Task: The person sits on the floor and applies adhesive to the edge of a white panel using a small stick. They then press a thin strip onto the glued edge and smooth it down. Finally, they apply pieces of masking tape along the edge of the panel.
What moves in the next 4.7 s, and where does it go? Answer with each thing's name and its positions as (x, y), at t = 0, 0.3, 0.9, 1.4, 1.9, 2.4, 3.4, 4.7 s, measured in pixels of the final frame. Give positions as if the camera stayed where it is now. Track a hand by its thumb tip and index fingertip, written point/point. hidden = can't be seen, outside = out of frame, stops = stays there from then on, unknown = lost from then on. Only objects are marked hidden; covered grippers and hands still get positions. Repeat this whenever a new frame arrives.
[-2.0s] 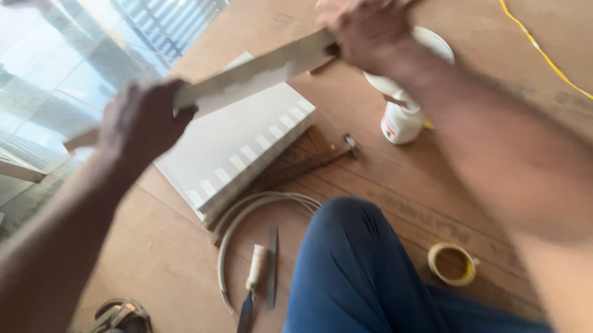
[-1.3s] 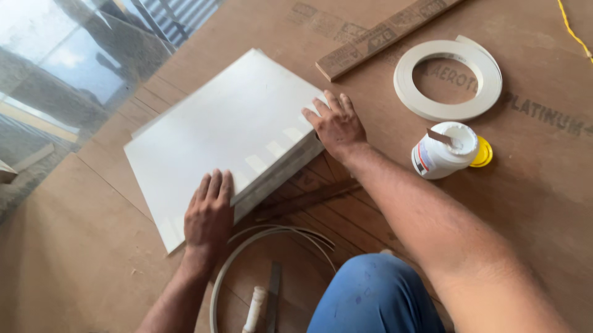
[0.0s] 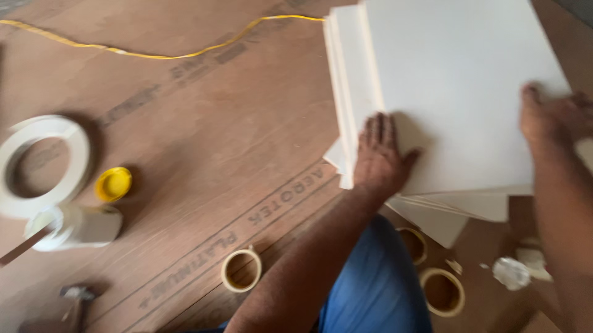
white laminated plywood panel: (459, 93) (429, 86) (428, 87) (395, 84) (371, 120) (336, 172) (337, 160) (328, 152)
left hand: (421, 151)/(388, 113) (404, 134)/(368, 101) (369, 114)/(359, 130) (338, 169)/(328, 164) (357, 173)/(352, 173) (313, 171)/(297, 133) (341, 156)/(322, 94) (204, 138)/(161, 112)
right hand: (535, 91)/(589, 104) (492, 83)/(540, 89) (495, 96)/(537, 91) (499, 47)/(517, 39) unknown

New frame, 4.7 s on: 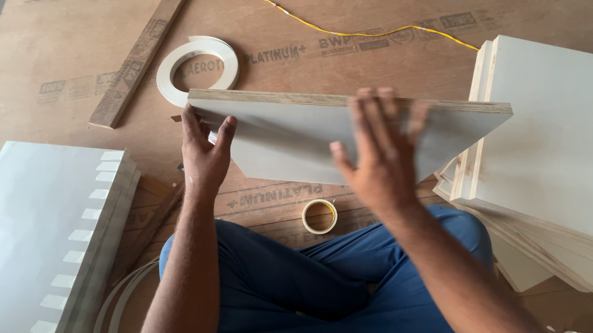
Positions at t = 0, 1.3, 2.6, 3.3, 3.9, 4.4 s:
white laminated plywood panel: (338, 139) (347, 139) (362, 137) (342, 143) (342, 141) (329, 140)
flat glue spreader stick: (176, 117) (198, 118) (169, 121) (186, 82) (206, 106) (245, 114)
left hand: (233, 119)/(200, 95) (197, 116)/(186, 113) (164, 134)/(165, 133) (191, 112)/(180, 95) (212, 130)/(202, 108) (244, 142)/(241, 120)
right hand: (335, 140)/(354, 103) (446, 140)/(477, 120) (453, 144)/(461, 135) (411, 149)/(439, 120) (414, 147)/(440, 124) (406, 150)/(432, 125)

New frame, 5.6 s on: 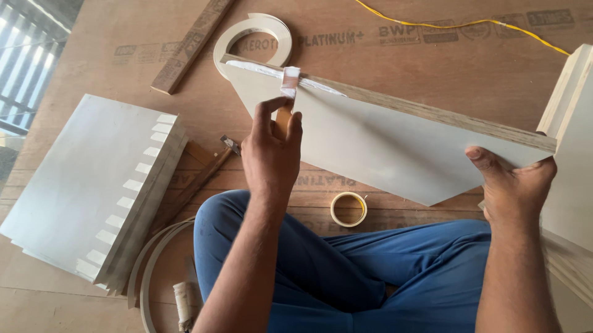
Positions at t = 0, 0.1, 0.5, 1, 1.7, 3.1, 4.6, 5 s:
white laminated plywood panel: (380, 131) (381, 133) (386, 137) (391, 136) (389, 136) (391, 140) (386, 141) (385, 141)
flat glue spreader stick: (287, 99) (296, 103) (272, 84) (244, 69) (243, 62) (339, 122) (242, 73) (358, 112)
left hand: (297, 117)/(286, 104) (304, 123)/(294, 108) (261, 109)/(251, 83) (234, 92)/(234, 77) (243, 88)/(238, 71) (316, 143)/(322, 122) (232, 99)/(234, 82) (332, 138)/(341, 113)
right hand: (469, 149)/(498, 127) (471, 152)/(500, 127) (472, 155)/(499, 132) (475, 156)/(506, 128) (474, 156)/(500, 132) (477, 164)/(508, 139) (470, 165)/(496, 143) (469, 165)/(497, 143)

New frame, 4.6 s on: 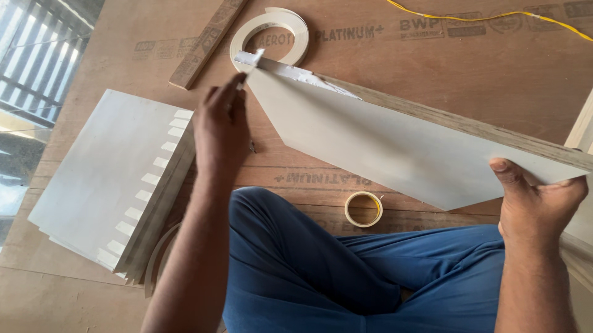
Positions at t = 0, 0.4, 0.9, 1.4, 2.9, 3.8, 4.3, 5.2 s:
white laminated plywood panel: (400, 136) (400, 136) (385, 130) (379, 128) (369, 124) (367, 123) (370, 123) (372, 125)
flat glue spreader stick: (250, 68) (371, 106) (364, 124) (269, 53) (406, 87) (470, 153) (437, 158) (295, 70)
left hand: (240, 94)/(243, 77) (343, 134)/(352, 107) (342, 157)/(351, 127) (262, 76)/(264, 59) (381, 132)/(388, 105) (431, 189)/(444, 155) (406, 198)/(423, 158) (281, 91)/(281, 65)
right hand: (493, 161)/(523, 137) (491, 162)/(524, 137) (477, 159)/(514, 139) (458, 166)/(487, 153) (453, 166)/(483, 155) (448, 162)/(474, 157) (455, 163)/(484, 156) (452, 166)/(475, 163)

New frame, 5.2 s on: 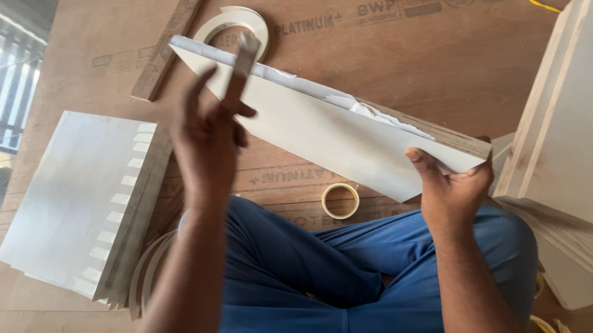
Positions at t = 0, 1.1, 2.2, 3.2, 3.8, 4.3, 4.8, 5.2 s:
white laminated plywood panel: (329, 120) (327, 117) (330, 122) (324, 118) (324, 121) (317, 119) (335, 130) (325, 121)
flat glue spreader stick: (239, 76) (225, 57) (328, 97) (388, 129) (412, 146) (489, 180) (358, 99) (501, 170)
left hand: (228, 98)/(225, 72) (229, 99)/(223, 68) (296, 142)/(305, 108) (358, 180)/(370, 133) (383, 202)/(396, 157) (437, 233)/(466, 178) (344, 140)/(355, 102) (453, 230)/(475, 169)

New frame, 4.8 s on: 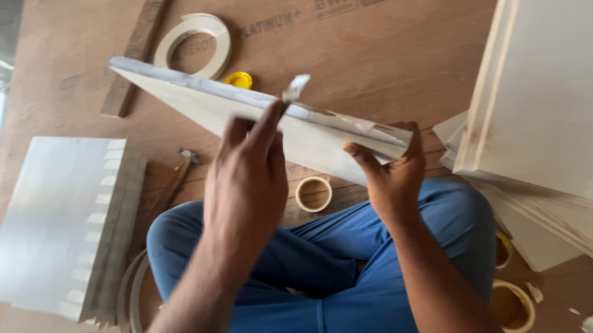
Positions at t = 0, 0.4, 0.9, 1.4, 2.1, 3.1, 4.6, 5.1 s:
white laminated plywood panel: (283, 128) (272, 120) (262, 108) (261, 120) (273, 126) (269, 113) (263, 117) (338, 125)
flat glue spreader stick: (289, 97) (427, 151) (312, 106) (315, 117) (227, 78) (399, 159) (423, 143) (103, 105)
left hand: (281, 138)/(287, 100) (393, 213)/(403, 152) (293, 139)/(308, 102) (289, 164)/(305, 120) (218, 107)/(221, 84) (361, 203)/(370, 156) (382, 198)/(394, 149) (109, 122)/(111, 105)
right hand: (348, 145)/(374, 130) (352, 144)/(374, 135) (349, 148)/(372, 134) (350, 148)/(376, 134) (351, 150)/(374, 137) (349, 142)/(371, 132) (396, 141)/(382, 135) (443, 140)/(454, 127)

